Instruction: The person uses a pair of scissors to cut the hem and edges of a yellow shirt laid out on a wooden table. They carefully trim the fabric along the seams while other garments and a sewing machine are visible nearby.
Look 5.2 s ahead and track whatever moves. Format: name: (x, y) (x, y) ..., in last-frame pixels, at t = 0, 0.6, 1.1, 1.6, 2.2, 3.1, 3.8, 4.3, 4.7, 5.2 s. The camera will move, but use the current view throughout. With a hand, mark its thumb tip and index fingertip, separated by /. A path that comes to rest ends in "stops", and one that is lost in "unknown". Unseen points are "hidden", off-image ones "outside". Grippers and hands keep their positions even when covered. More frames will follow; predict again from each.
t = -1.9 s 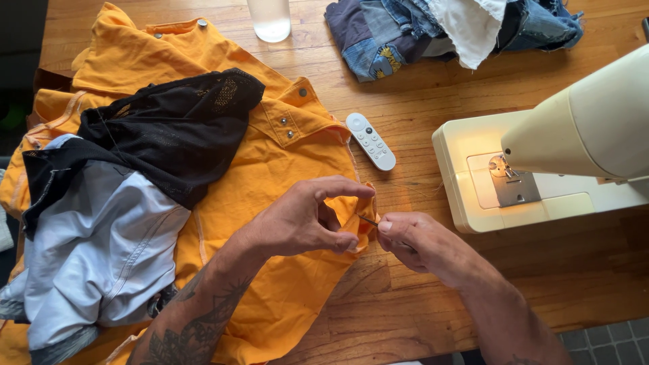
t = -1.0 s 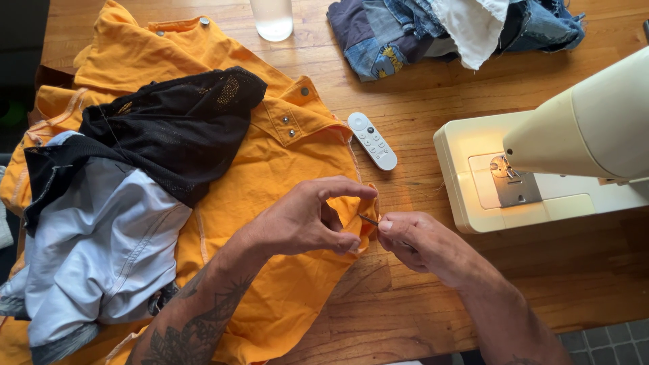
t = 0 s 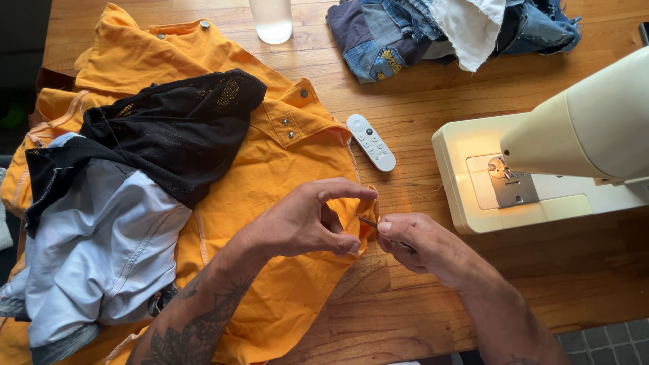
yellow-orange shirt: (229, 199) (230, 199) (231, 201) (229, 201) (229, 201) (231, 200) (234, 203) (234, 219) stops
small dark thread scissors: (380, 228) (380, 227) (382, 229) (378, 231) (382, 230) (400, 217) (416, 203) (410, 242) (404, 283) (389, 276)
left hand: (355, 242)/(375, 196) (355, 243)/(374, 196) (355, 244)/(374, 196) (359, 245)/(380, 202) (350, 245)/(375, 195) (350, 249)/(376, 196) (357, 248)/(362, 233) (373, 301)/(363, 306) (358, 295)/(347, 297) (357, 297)/(351, 296)
right hand: (380, 226)/(381, 249) (381, 226)/(383, 249) (381, 225)/(383, 248) (377, 227)/(380, 252) (382, 228)/(385, 254) (397, 221)/(390, 230) (391, 202)/(390, 215) (391, 238)/(387, 256) (397, 297)/(399, 267) (394, 285)/(387, 259)

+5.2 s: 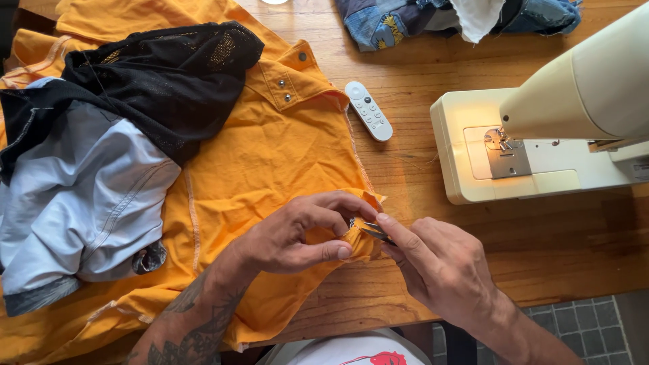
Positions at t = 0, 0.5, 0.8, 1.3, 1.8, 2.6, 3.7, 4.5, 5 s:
small dark thread scissors: (381, 234) (375, 233) (371, 235) (370, 235) (374, 237) (373, 235) (439, 190) (421, 211) (384, 256)
left hand: (349, 249)/(342, 252) (350, 249)/(342, 253) (349, 252)/(338, 254) (350, 253)/(339, 254) (351, 254)/(335, 255) (349, 253)/(335, 255) (349, 229)/(336, 240) (343, 244)/(328, 251) (346, 246)/(330, 255)
right hand: (385, 244)/(380, 215) (382, 243)/(373, 217) (381, 240)/(366, 218) (387, 240)/(364, 221) (392, 244)/(370, 223) (389, 241)/(367, 221) (403, 195)/(406, 202) (426, 214)/(398, 233) (385, 240)/(373, 276)

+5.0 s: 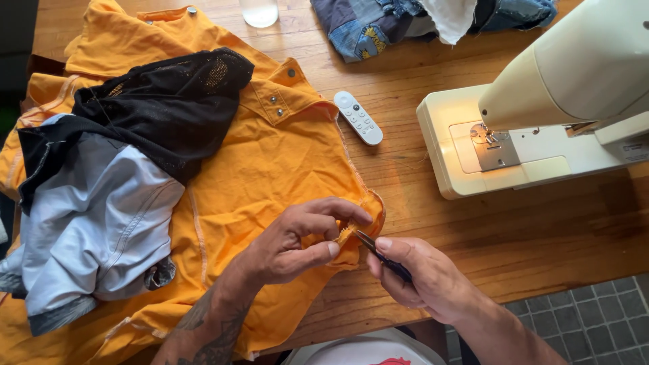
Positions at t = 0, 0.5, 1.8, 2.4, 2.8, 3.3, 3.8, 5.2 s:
left hand: (338, 246)/(326, 256) (340, 245)/(327, 256) (340, 249)/(330, 261) (338, 252)/(330, 262) (339, 253)/(330, 263) (338, 258)/(331, 270) (335, 259)/(326, 268) (336, 266)/(325, 273)

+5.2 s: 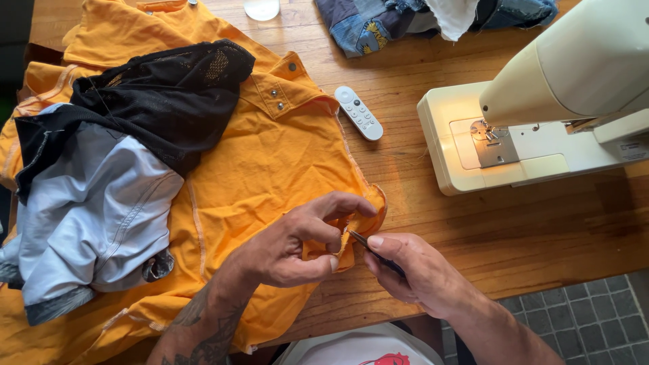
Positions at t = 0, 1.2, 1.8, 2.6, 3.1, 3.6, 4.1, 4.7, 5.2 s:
small dark thread scissors: (375, 252) (378, 256) (374, 252) (390, 252) (403, 212) (407, 208) (400, 197) (389, 239) (388, 208)
left hand: (335, 259)/(324, 266) (336, 262)/(326, 269) (332, 261)/(326, 269) (326, 267)/(324, 275) (321, 251)/(311, 249) (361, 239)/(333, 245) (363, 269)/(349, 270) (354, 256)/(350, 261) (345, 257)/(332, 262)
right hand: (372, 239)/(373, 273) (375, 241)/(378, 277) (369, 238)/(374, 273) (384, 237)/(387, 263) (378, 215)/(376, 214) (380, 205)/(385, 223) (378, 194)/(378, 214) (388, 252)/(386, 223) (380, 215)/(378, 203)

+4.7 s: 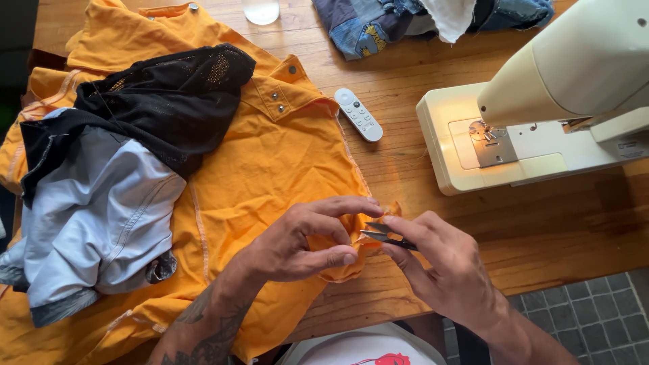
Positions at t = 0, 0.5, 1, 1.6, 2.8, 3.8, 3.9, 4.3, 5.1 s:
yellow-orange shirt: (223, 176) (221, 180) (196, 189) (206, 203) (209, 212) stops
small dark thread scissors: (389, 236) (389, 207) (324, 154) (331, 201) (335, 221) (339, 225) (337, 226) (334, 229) (333, 231)
left hand: (355, 253)/(351, 258) (346, 254)/(334, 259) (306, 217)/(303, 220) (309, 252)/(305, 257) (311, 260)/(310, 266) (314, 263)/(314, 268) (315, 263)/(314, 268) (316, 263)/(316, 268) (319, 269)/(321, 270)
right hand: (389, 249)/(386, 220) (381, 213)/(378, 202) (327, 164)/(319, 141) (340, 206)/(322, 192) (348, 217)/(323, 218) (354, 213)/(328, 220) (355, 215)/(327, 221) (348, 226)/(322, 226) (343, 230)/(320, 226)

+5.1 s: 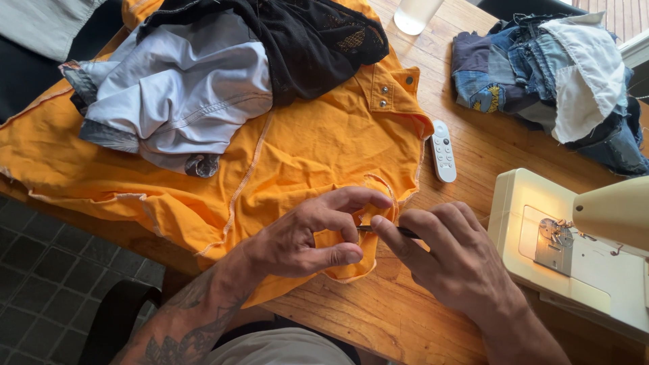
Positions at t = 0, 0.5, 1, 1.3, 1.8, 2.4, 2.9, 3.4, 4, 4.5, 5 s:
small dark thread scissors: (388, 229) (397, 228) (391, 230) (393, 230) (393, 231) (389, 233) (395, 232) (396, 232) (393, 233) (388, 236) (413, 219)
left hand: (361, 253)/(355, 257) (360, 253)/(351, 256) (360, 252)/(351, 259) (360, 255)/(350, 260) (360, 256)/(349, 260) (360, 259)/(351, 264) (360, 263)/(351, 265) (361, 264)/(351, 265) (360, 262)/(350, 265) (360, 263)/(349, 266) (362, 268)/(353, 267)
right hand: (397, 234)/(380, 217) (412, 231)/(391, 217) (402, 234)/(385, 219) (406, 234)/(389, 219) (407, 237)/(389, 220) (397, 239)/(383, 221) (405, 239)/(389, 219) (410, 239)/(391, 221) (408, 241)/(389, 222) (397, 241)/(380, 223) (424, 228)/(417, 206)

